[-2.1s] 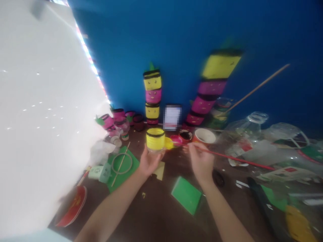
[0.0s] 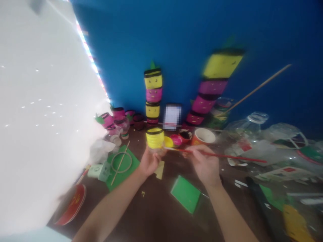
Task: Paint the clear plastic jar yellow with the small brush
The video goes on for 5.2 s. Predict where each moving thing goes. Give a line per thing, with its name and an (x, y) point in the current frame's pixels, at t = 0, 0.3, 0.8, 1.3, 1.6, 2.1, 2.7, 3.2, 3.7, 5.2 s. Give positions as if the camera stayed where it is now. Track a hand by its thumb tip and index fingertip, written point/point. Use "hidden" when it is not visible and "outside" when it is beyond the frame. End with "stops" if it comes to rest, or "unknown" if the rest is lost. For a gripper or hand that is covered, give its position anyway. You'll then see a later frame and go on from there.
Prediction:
long red-handled paintbrush: (213, 155) (221, 154) (221, 155) (220, 156) (222, 155) (224, 157) (220, 155) (215, 154) (212, 153) (205, 150)
left hand: (152, 144)/(161, 141) (152, 144)/(161, 142) (152, 144)/(161, 141) (152, 145)/(162, 142) (151, 145)/(162, 142) (152, 144)/(162, 142) (152, 145)/(163, 143) (153, 146)/(162, 142) (155, 148)/(163, 144) (154, 150)/(161, 148)

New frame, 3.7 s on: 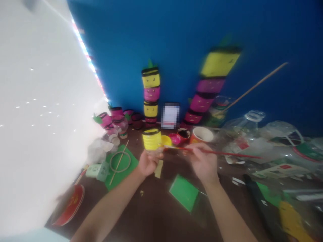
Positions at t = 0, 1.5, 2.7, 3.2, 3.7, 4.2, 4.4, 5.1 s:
long red-handled paintbrush: (209, 151) (203, 148) (211, 156) (213, 154) (210, 152) (207, 154) (214, 153) (213, 155)
right hand: (193, 147)/(192, 148) (193, 144)/(189, 145) (185, 151)/(182, 151) (191, 149)/(190, 149) (191, 148)/(189, 148) (188, 150)/(185, 150) (191, 149)/(189, 148) (189, 150)/(186, 150)

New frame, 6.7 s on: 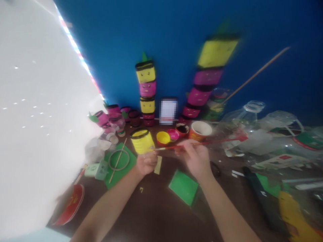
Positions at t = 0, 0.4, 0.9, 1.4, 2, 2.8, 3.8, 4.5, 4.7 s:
long red-handled paintbrush: (197, 143) (200, 143) (197, 146) (197, 147) (208, 146) (209, 148) (211, 149) (209, 148) (202, 147)

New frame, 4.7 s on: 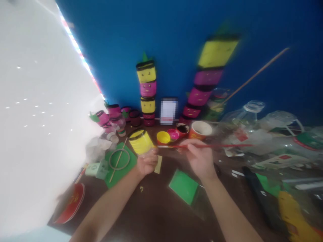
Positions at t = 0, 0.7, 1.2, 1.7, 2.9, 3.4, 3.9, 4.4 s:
yellow-painted plastic jar with black rim: (141, 143) (142, 141) (149, 135) stops
long red-handled paintbrush: (202, 146) (218, 145) (228, 152) (228, 152) (228, 155) (227, 154) (222, 156) (225, 155)
left hand: (152, 147)/(151, 151) (151, 146)/(154, 148) (141, 141)/(158, 139) (142, 140)/(159, 139) (142, 141)/(153, 137) stops
right hand: (187, 144)/(184, 145) (197, 139)/(195, 139) (195, 144)/(192, 145) (194, 142)/(191, 141) (194, 144)/(189, 144) (190, 145)/(185, 146) (186, 147)/(182, 147) (189, 146)/(185, 146)

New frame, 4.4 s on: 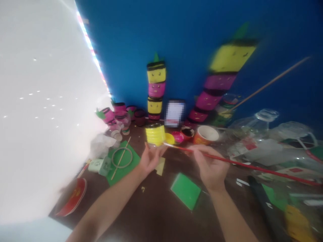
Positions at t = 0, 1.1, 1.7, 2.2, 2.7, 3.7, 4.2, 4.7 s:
right hand: (197, 150)/(192, 150) (197, 153)/(192, 153) (196, 150)/(192, 149) (204, 148)/(199, 147) (199, 148)/(194, 147) (200, 148)/(195, 147) (197, 148)/(193, 148) (206, 150)/(201, 150)

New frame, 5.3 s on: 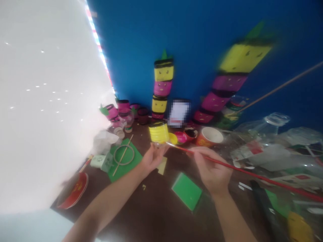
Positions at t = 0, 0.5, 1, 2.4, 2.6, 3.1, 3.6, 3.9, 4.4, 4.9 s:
yellow-painted plastic jar with black rim: (159, 134) (159, 134) (159, 134) (160, 134) (159, 134) (164, 137) (166, 137) (165, 137) (163, 135) (163, 134)
long red-handled paintbrush: (240, 170) (242, 170) (240, 169) (243, 170) (240, 173) (257, 165) (264, 162) (261, 163) (248, 166) (243, 169)
right hand: (196, 153)/(192, 153) (197, 153)/(193, 153) (199, 152)/(194, 152) (200, 153)/(195, 152) (197, 153)/(192, 153) (234, 152)/(230, 150) (248, 154)/(245, 154) (245, 156)/(239, 154) (205, 153)/(201, 152) (197, 152)/(194, 153)

